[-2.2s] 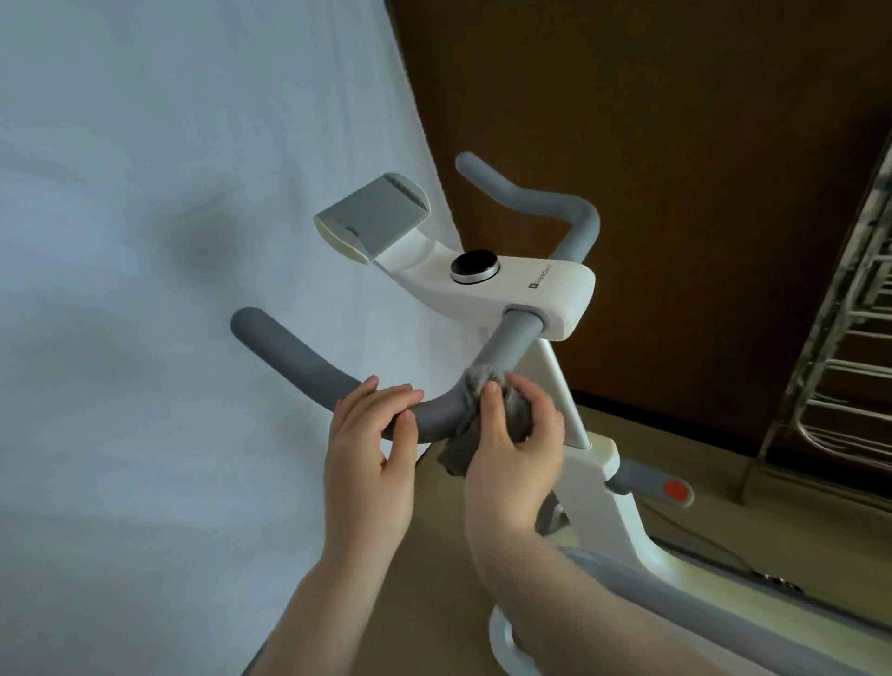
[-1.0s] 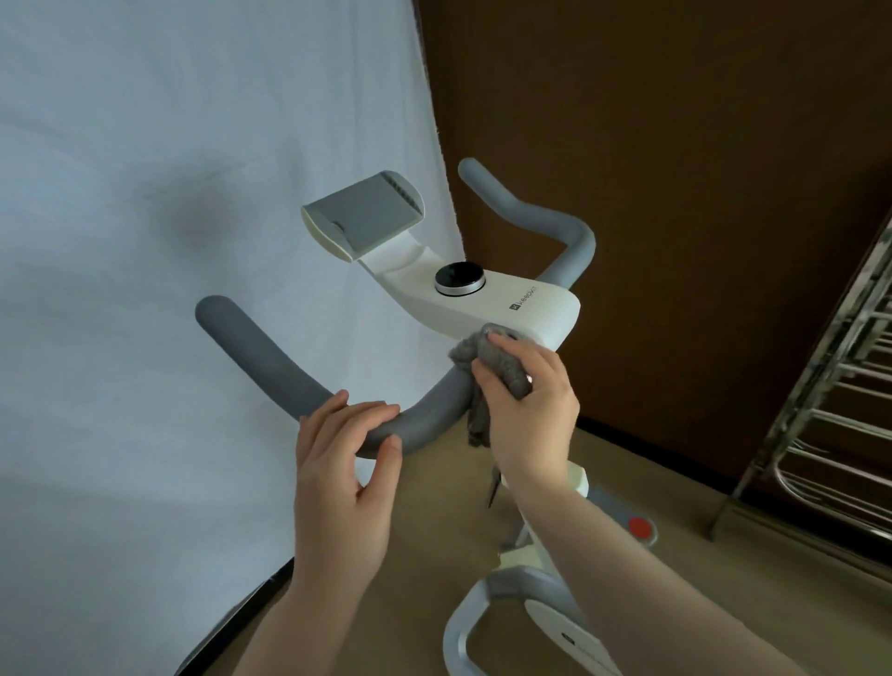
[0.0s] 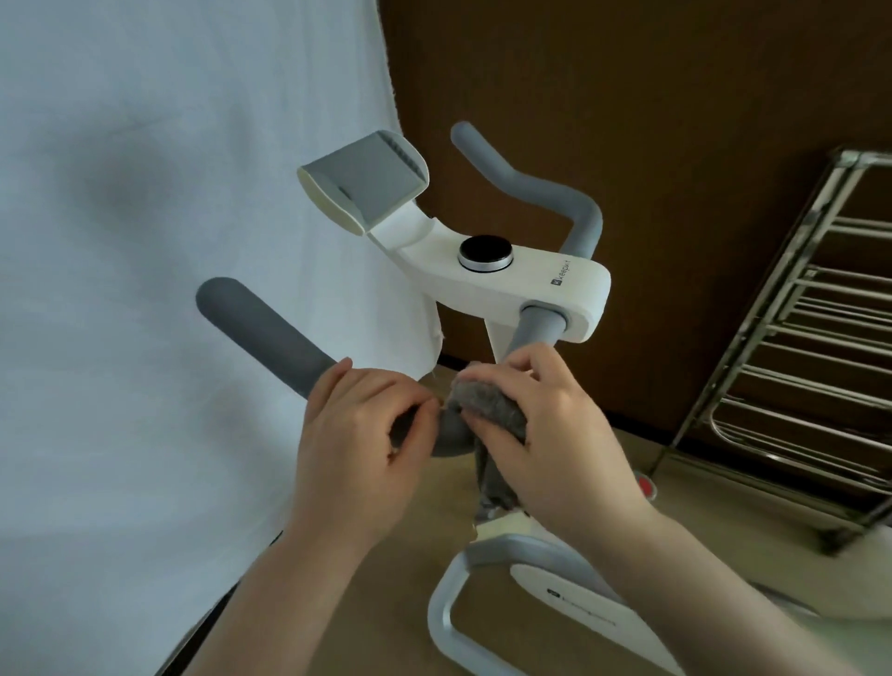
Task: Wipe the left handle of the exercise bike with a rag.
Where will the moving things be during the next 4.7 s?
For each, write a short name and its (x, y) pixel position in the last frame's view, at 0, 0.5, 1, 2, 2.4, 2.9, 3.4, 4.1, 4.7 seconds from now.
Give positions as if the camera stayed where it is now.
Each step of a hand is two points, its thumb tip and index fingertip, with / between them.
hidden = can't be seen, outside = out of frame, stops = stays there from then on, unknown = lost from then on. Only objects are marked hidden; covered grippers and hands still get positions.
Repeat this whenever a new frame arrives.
gray rag: (491, 425) (477, 398) (492, 428) (532, 404) (551, 377) (569, 367) (561, 394) (547, 396) (559, 370)
left hand: (433, 398)/(437, 404) (405, 394)/(417, 398) (403, 394)/(418, 396) (487, 385)/(492, 398) (525, 374)/(520, 373) (517, 382)/(507, 377) (519, 381)/(500, 377) (519, 420)/(504, 378) (518, 398)/(509, 376)
right hand: (462, 405)/(454, 372) (472, 386)/(447, 369) (475, 397)/(473, 367) (531, 370)/(531, 338) (536, 369)/(547, 332) (552, 354)/(567, 321) (548, 354)/(557, 322) (531, 382)/(535, 349) (557, 352)/(575, 329)

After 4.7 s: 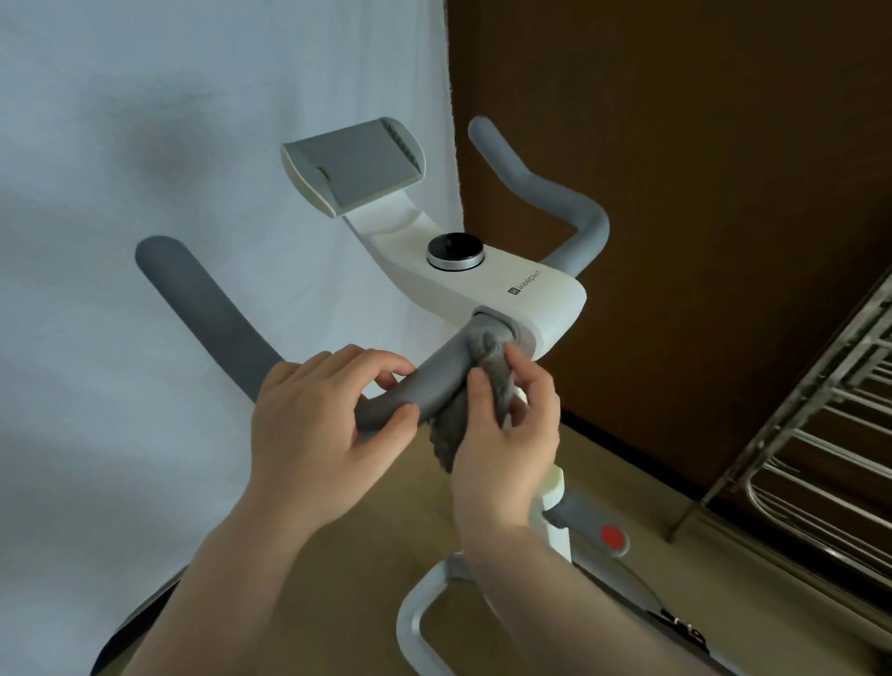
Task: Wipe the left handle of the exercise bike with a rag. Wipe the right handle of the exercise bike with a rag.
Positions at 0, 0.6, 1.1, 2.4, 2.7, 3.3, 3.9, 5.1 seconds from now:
gray rag: (481, 383) (473, 343) (429, 401) (396, 422) (398, 410) (469, 386) (538, 355) (572, 301)
left hand: (410, 402)/(416, 378) (412, 399)/(413, 379) (407, 404)/(399, 392) (308, 408)/(341, 409) (363, 399)/(386, 390) (431, 383)/(445, 354) (510, 352)/(523, 316) (480, 306)/(477, 311)
right hand: (484, 363)/(506, 341) (466, 303)/(465, 293) (412, 357)/(411, 343) (395, 378)/(406, 349) (404, 376)/(408, 358) (469, 355)/(483, 333) (552, 321)/(564, 305) (561, 276)/(560, 257)

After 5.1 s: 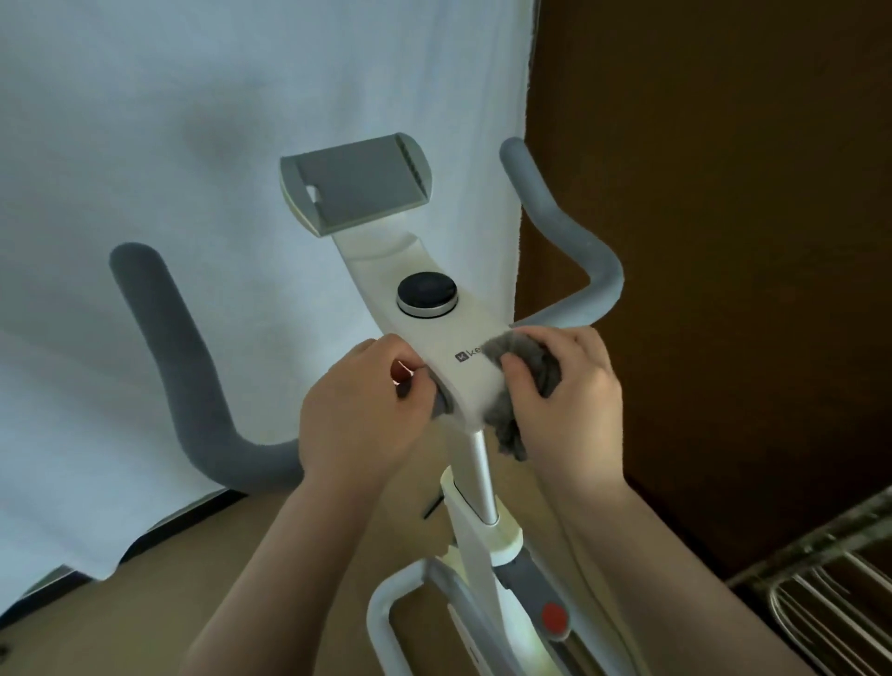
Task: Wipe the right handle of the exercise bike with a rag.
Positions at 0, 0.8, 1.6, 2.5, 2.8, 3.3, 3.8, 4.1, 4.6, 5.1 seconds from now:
gray rag: (521, 383) (508, 427) (542, 401) (478, 312) (471, 296) (475, 302) (422, 306) (404, 304) (434, 334) (409, 342)
left hand: (420, 368)/(417, 372) (450, 360)/(436, 355) (450, 361)/(442, 351) (408, 349)/(413, 345) (412, 348)/(410, 350) (425, 350)/(406, 307) (420, 340)/(399, 299) (414, 340)/(392, 290) (380, 351)/(378, 297) (349, 359)/(368, 320)
right hand: (514, 354)/(522, 331) (552, 387)/(559, 393) (537, 395)/(576, 355) (466, 306)/(466, 290) (471, 271)/(481, 274) (462, 291)/(460, 281) (404, 300)/(400, 286) (381, 306)/(387, 293) (408, 330)/(416, 320) (385, 348)/(385, 338)

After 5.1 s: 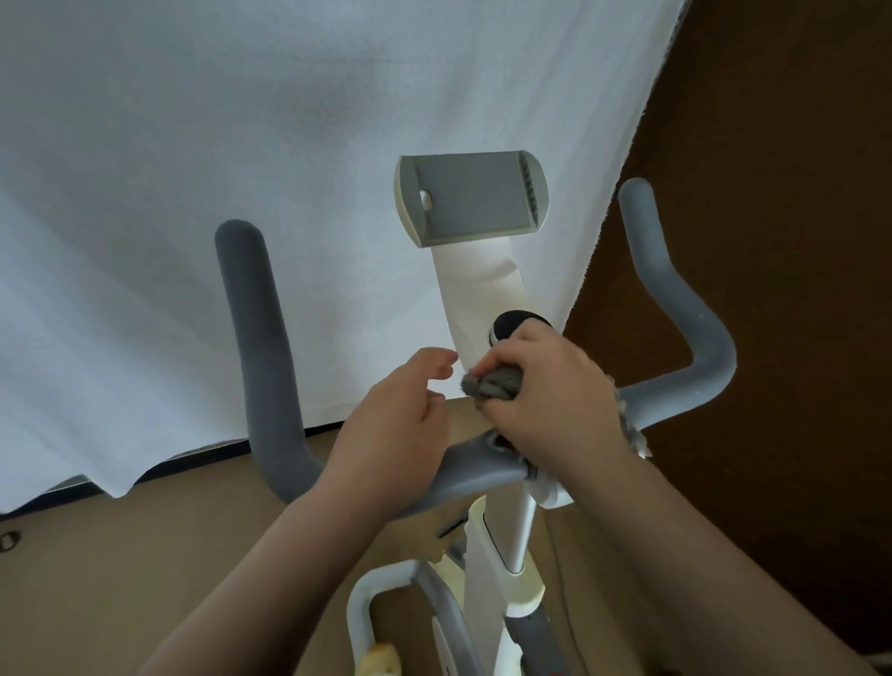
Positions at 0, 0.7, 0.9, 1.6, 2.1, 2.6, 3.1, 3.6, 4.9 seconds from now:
gray rag: (499, 387) (509, 405) (492, 374) (497, 376) (489, 372) (485, 365) (482, 368) (477, 369) (481, 384)
left hand: (433, 391)/(459, 352) (440, 387)/(466, 364) (441, 383)/(463, 356) (466, 424)/(461, 423) (484, 441)/(484, 427) (477, 436)/(476, 427) (482, 437)/(479, 430) (482, 435)/(479, 426) (480, 446)/(486, 428)
right hand: (472, 388)/(474, 377) (485, 422)/(472, 390) (458, 387)/(453, 360) (474, 398)/(456, 388) (463, 403)/(457, 400) (461, 396)/(443, 385) (456, 406)/(444, 388) (451, 408)/(445, 388) (461, 409)/(451, 388)

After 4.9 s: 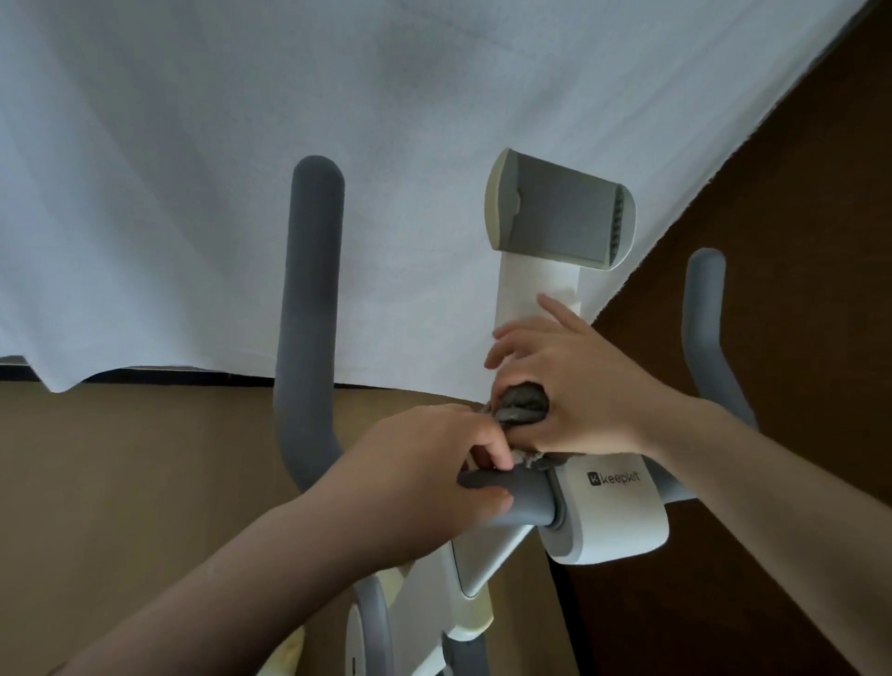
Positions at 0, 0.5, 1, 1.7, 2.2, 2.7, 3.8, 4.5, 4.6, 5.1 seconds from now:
gray rag: (521, 413) (525, 414) (593, 448) (577, 361) (603, 392) (571, 332) (573, 340) (606, 433) (614, 432) (610, 379)
left hand: (521, 485)/(527, 465) (515, 488)/(522, 466) (534, 501)/(518, 483) (569, 395)/(567, 336) (567, 397)/(568, 334) (556, 391)/(536, 298) (563, 409)/(552, 346) (567, 413)/(541, 323) (565, 411)/(537, 322) (561, 413)/(532, 322)
right hand: (494, 432)/(487, 406) (498, 431)/(489, 400) (574, 441)/(595, 421) (567, 344)/(582, 330) (589, 385)/(605, 364) (560, 325)/(557, 318) (554, 331)/(555, 310) (582, 456)/(602, 463) (597, 439)/(608, 448) (612, 357)/(617, 361)

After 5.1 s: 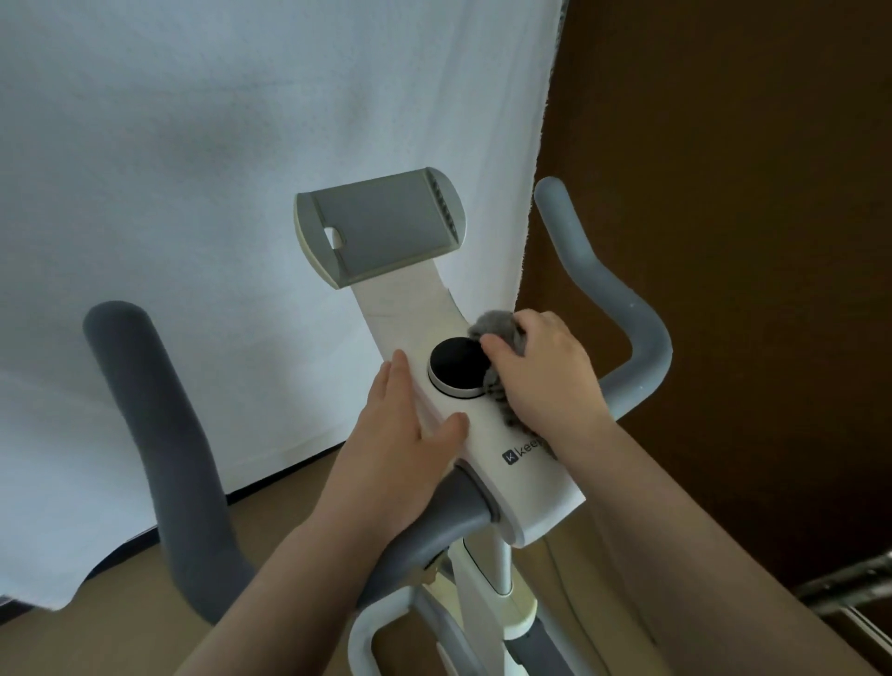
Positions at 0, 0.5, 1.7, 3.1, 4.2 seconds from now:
gray rag: (499, 348) (463, 343) (438, 331) (500, 342) (446, 325)
left hand: (461, 408)/(402, 336) (461, 408)/(413, 336) (459, 411)/(425, 349) (461, 412)/(409, 337) (463, 414)/(435, 365)
right hand: (487, 330)/(500, 328) (461, 353)/(447, 325) (398, 339)/(416, 331) (500, 322)/(510, 318) (418, 328)/(415, 324)

